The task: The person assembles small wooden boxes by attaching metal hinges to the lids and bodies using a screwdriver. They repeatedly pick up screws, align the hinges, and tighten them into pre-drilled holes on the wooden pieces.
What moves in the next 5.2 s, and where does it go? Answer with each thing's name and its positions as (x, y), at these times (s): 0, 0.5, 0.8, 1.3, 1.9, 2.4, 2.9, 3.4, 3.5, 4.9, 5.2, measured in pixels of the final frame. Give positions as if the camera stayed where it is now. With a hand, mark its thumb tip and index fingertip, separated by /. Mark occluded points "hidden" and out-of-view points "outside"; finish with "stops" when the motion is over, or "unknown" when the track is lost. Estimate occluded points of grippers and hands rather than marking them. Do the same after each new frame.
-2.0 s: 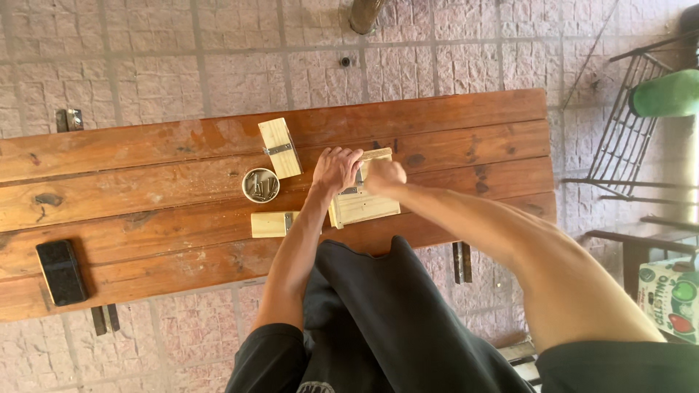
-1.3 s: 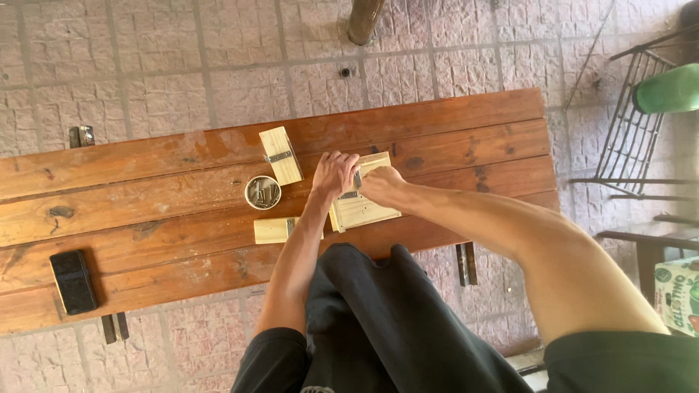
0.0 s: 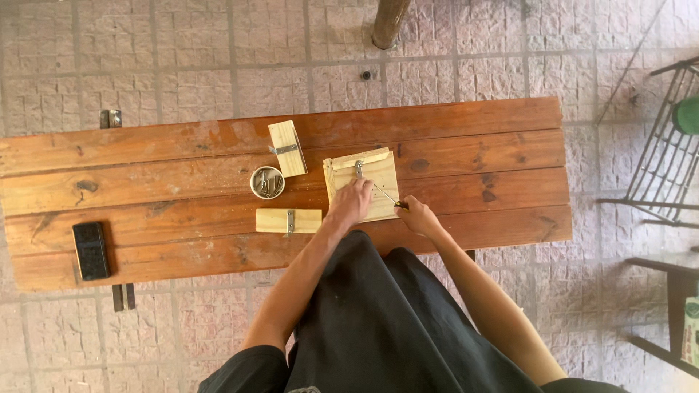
left hand: (370, 197)/(370, 187) (372, 202)/(367, 190) (368, 197)/(367, 195) (364, 201)/(365, 188) (372, 204)/(367, 192) (305, 184)/(310, 178) (273, 193)/(274, 185) (271, 192)/(274, 181) (270, 193)/(273, 184) (280, 183)/(275, 184) (338, 193)/(336, 195)
right hand: (396, 209)/(402, 206) (393, 211)/(399, 206) (392, 209)/(398, 207) (385, 211)/(395, 208) (384, 196)/(387, 197) (360, 195)/(362, 194) (314, 206)/(314, 207) (310, 207)/(311, 209) (311, 207)/(312, 210) (334, 204)/(333, 206) (342, 199)/(342, 184)

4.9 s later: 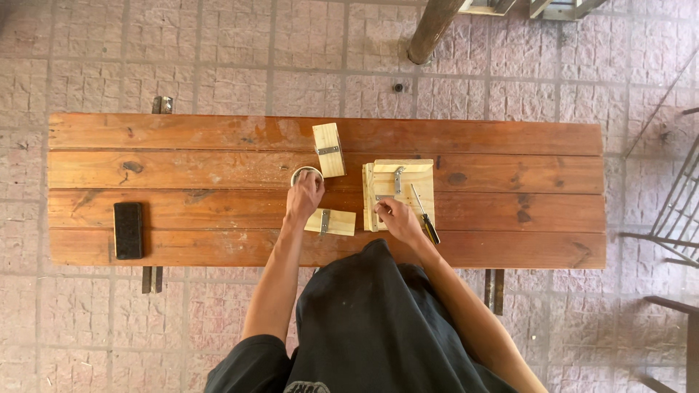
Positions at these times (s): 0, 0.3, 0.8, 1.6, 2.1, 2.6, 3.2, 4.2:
black and yellow screwdriver: (424, 215) (424, 215) (424, 215) (424, 215) (424, 215) hidden hidden (438, 171)
small metal screw: hidden (380, 196) (417, 199) (414, 188) (413, 182) (403, 176) (404, 173) (405, 170)
left hand: (323, 183)/(317, 183) (383, 198)/(379, 200) (398, 175)/(397, 174) (403, 203)/(404, 196) (413, 220)/(410, 209) (410, 224)/(404, 204) (409, 222)/(402, 213) (409, 223)/(405, 207)
right hand: (378, 208)/(376, 210) (387, 204)/(388, 189) (419, 204)/(418, 199) (404, 214)/(405, 210) (414, 186)/(413, 181) (398, 179)/(399, 181) (397, 179)/(402, 185) (443, 176)/(448, 167)

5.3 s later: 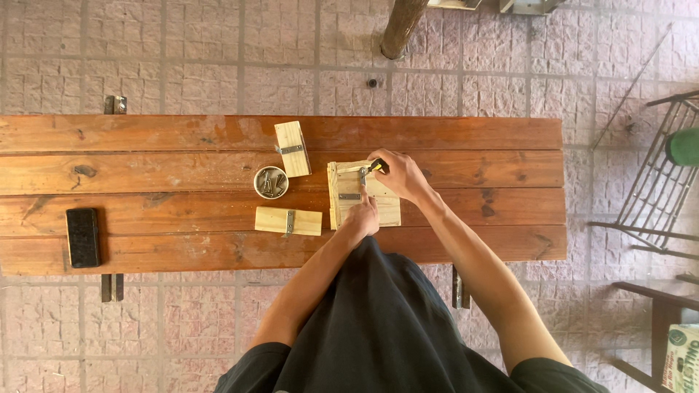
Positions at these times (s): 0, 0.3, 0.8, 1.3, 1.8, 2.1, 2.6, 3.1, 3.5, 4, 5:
black and yellow screwdriver: (374, 167) (374, 169) (378, 168) (379, 158) (380, 159) (388, 166) (391, 162) (390, 166) (387, 168) (381, 170) (378, 171)
left hand: (370, 222)/(368, 202) (371, 222)/(368, 203) (362, 201)/(359, 201) (376, 166)/(376, 156) (385, 163)/(376, 158) (383, 164)/(387, 163) (392, 166)/(385, 157) (383, 157)/(386, 149) (343, 167)/(347, 160) (348, 168)/(351, 161) (347, 169)/(351, 154)
right hand: (375, 175)/(370, 159) (373, 179)/(375, 169) (362, 169)/(379, 172) (365, 175)/(373, 164) (370, 167)/(374, 165) (368, 174)/(376, 170) (376, 166)/(380, 164) (371, 174)/(375, 160) (371, 176)/(376, 164) (381, 175)/(384, 166) (380, 177)/(383, 165)

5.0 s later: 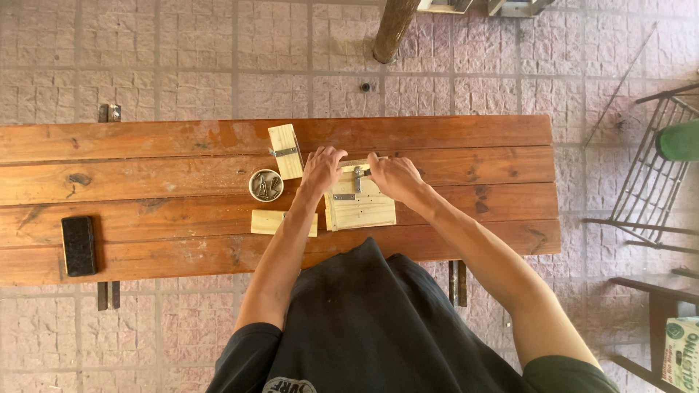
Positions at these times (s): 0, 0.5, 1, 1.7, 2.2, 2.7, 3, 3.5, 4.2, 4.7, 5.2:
left hand: (340, 171)/(344, 156) (366, 177)/(369, 166) (368, 180)/(370, 167) (371, 179)/(371, 170) (363, 178)/(365, 174) (364, 177)/(364, 171) (361, 181)/(366, 176) (365, 178)/(366, 175) (379, 217)/(364, 192) (370, 207)/(364, 196) (370, 206)/(361, 192)
right hand: (372, 178)/(375, 167) (359, 164)/(377, 177) (365, 166)/(385, 173) (368, 161)/(387, 170) (381, 167)/(379, 164) (352, 162)/(376, 177) (369, 170)/(373, 169) (357, 165)/(377, 176) (368, 181)/(379, 173) (372, 178)/(377, 184) (380, 179)/(383, 183)

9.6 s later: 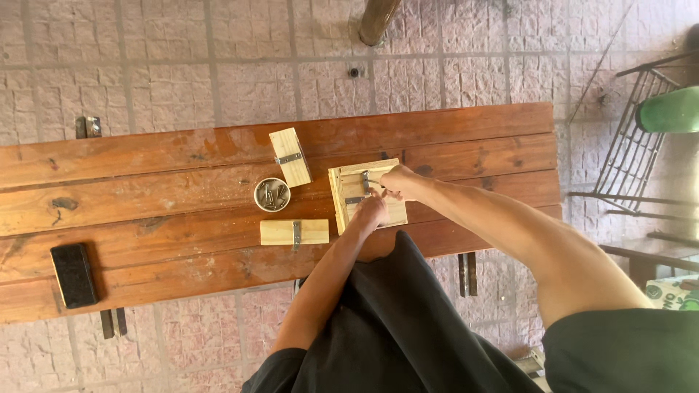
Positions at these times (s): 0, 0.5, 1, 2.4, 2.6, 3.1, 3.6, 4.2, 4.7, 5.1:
black and yellow screwdriver: (380, 177) (372, 172) (378, 173) (380, 176) (378, 172) (371, 173) (378, 171) (372, 177) (382, 175) (414, 191)
left hand: (383, 215)/(367, 191) (383, 215)/(376, 211) (384, 217)/(369, 193) (385, 216)/(368, 194) (385, 215)/(370, 192) (386, 213)/(375, 209) (389, 216)/(369, 193) (383, 213)/(371, 196) (381, 207)/(368, 191) (390, 210)/(374, 197)
right hand: (383, 184)/(384, 190) (383, 184)/(389, 185) (384, 180)/(388, 179) (381, 191)/(388, 190) (383, 185)/(390, 183) (379, 185)/(382, 186) (379, 180)/(386, 188) (376, 189)/(386, 193) (386, 183)/(392, 192) (414, 196)/(419, 206)

